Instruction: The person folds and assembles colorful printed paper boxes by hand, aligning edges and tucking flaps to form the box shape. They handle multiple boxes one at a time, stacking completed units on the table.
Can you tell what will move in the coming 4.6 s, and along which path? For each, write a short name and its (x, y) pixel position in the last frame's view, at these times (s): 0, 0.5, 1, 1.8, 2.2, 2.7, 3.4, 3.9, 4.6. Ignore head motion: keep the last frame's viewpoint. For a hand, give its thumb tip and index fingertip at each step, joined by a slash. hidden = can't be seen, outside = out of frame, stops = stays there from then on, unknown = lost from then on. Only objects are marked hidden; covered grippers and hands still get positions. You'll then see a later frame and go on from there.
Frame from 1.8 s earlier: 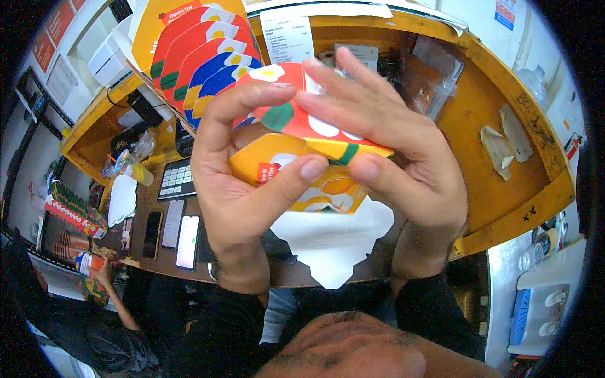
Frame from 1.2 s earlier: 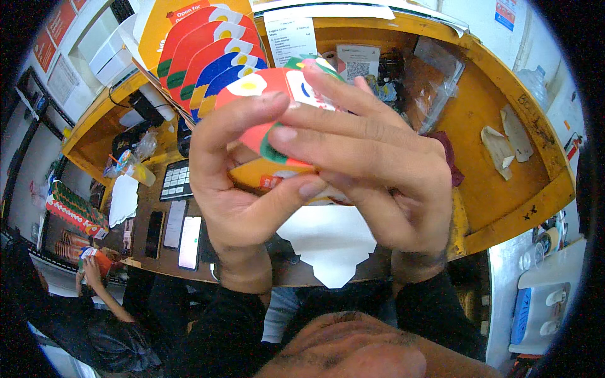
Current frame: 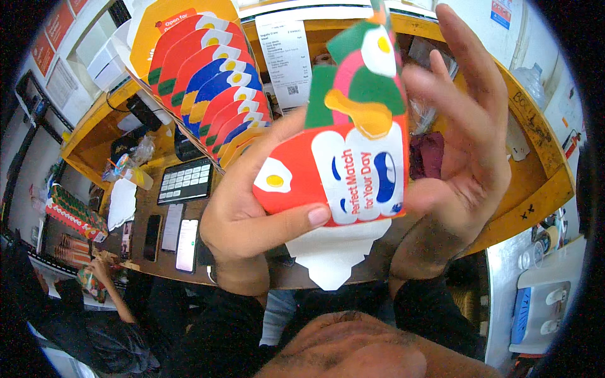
colorful printed paper box: (345, 146) (332, 135) (333, 130) (305, 129) (277, 101) (320, 82) (335, 120) (331, 114) (322, 114)
left hand: (333, 212)/(322, 113) (318, 180)/(312, 117) (323, 184)/(304, 128) (317, 183)/(303, 149) (328, 160)/(317, 147) (248, 178)/(233, 74) (350, 157)/(346, 117) (358, 159)/(348, 115) (361, 180)/(351, 128)
right hand: (387, 257)/(370, 137) (349, 160)/(368, 58) (345, 172)/(340, 94) (351, 184)/(349, 147) (356, 149)/(363, 131) (395, 128)/(405, 117) (395, 189)/(418, 154) (387, 182)/(413, 158) (391, 178)/(427, 124)

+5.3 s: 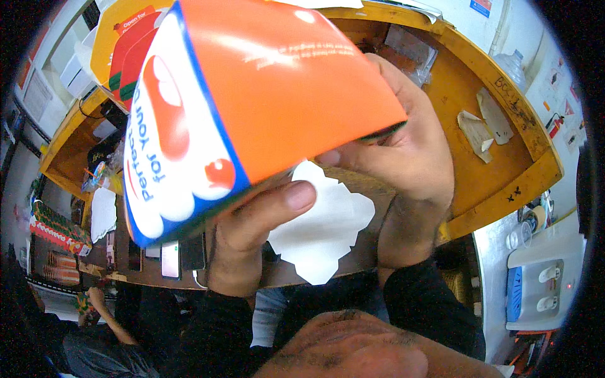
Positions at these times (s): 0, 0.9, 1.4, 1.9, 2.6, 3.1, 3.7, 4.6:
colorful printed paper box: (255, 113) (270, 118) (305, 111) (305, 141) (279, 161) (290, 180) (291, 171) (280, 182)
left hand: (301, 180)/(286, 97) (336, 158)/(325, 113) (347, 184)/(342, 138) (319, 176)/(304, 117) (276, 185)/(288, 163) (283, 175)/(265, 103) (278, 163)/(224, 79) (278, 168)/(263, 97)
right hand: (323, 152)/(331, 89) (359, 112)/(348, 118) (421, 119)/(407, 64) (323, 164)/(304, 70) (304, 172)/(268, 126) (318, 141)/(291, 112) (329, 122)/(311, 95) (326, 149)/(319, 140)

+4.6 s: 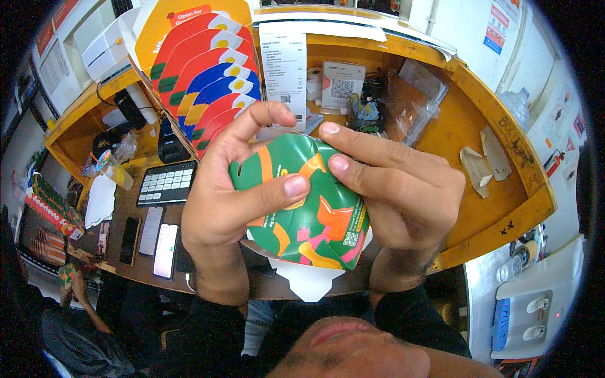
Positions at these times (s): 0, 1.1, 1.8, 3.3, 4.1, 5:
colorful printed paper box: (302, 198) (313, 187) (326, 187) (293, 171) outside outside
left hand: (304, 186)/(295, 118) (327, 191)/(312, 113) (337, 253)/(382, 175) (290, 198)/(192, 73) (250, 111)/(133, 76) (258, 115)/(169, 68)
right hand: (348, 174)/(343, 165) (362, 158)/(341, 99) (348, 255)/(338, 109) (332, 190)/(382, 123) outside outside

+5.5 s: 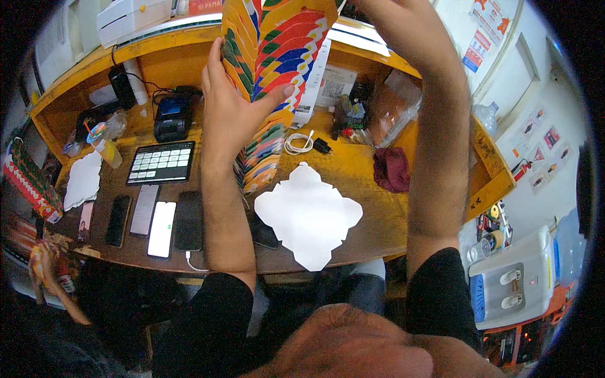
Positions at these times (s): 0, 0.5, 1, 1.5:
flat white die-cut box blank: (307, 215) (305, 216) (322, 209) (387, 131)
left hand: (299, 94)/(223, 42) (290, 76)/(201, 37) (275, 72)/(192, 29) (386, 196)/(384, 127)
right hand: outside (331, 227)/(348, 196) (363, 195)/(370, 182) (413, 109)/(416, 79)

